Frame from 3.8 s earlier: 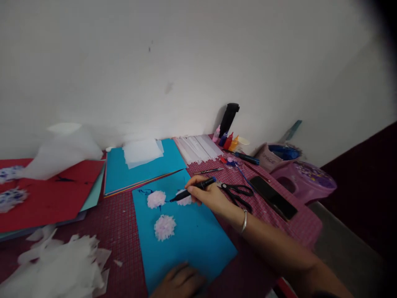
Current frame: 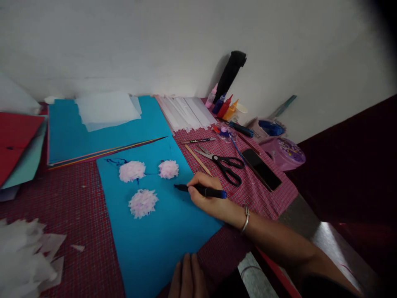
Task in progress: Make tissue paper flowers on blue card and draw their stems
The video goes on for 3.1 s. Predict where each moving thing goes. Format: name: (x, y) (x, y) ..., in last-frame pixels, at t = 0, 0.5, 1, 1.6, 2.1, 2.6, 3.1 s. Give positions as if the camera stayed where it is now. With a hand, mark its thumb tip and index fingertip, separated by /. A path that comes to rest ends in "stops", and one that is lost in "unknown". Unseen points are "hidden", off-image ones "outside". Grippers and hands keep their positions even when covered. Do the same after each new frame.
black marker with blue end: (200, 191) (203, 218) (211, 235) (215, 253) (229, 274) (250, 238) (224, 254)
right hand: (190, 189)/(189, 192) (194, 217)/(192, 221) (200, 234)/(196, 239) (202, 253)/(198, 254) (215, 271)/(212, 275) (240, 242)/(232, 238) (215, 256)/(212, 257)

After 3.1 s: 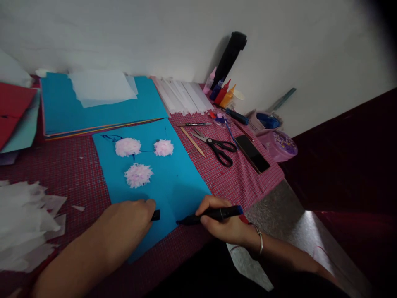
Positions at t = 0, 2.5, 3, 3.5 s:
black marker with blue end: (210, 216) (172, 149) (178, 145) (173, 143)
right hand: (202, 218)/(200, 219) (170, 148)/(170, 148) (177, 149)/(176, 144) (173, 146)/(173, 141)

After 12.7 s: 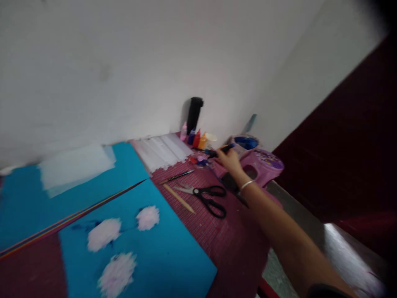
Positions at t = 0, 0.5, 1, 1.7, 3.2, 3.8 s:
black marker with blue end: (221, 151) (158, 207) (164, 216) (174, 251) (200, 295) outside
right hand: (217, 149)/(219, 152) (159, 194)/(163, 208) (160, 206)/(164, 211) (168, 258)/(171, 250) outside/(196, 292) outside

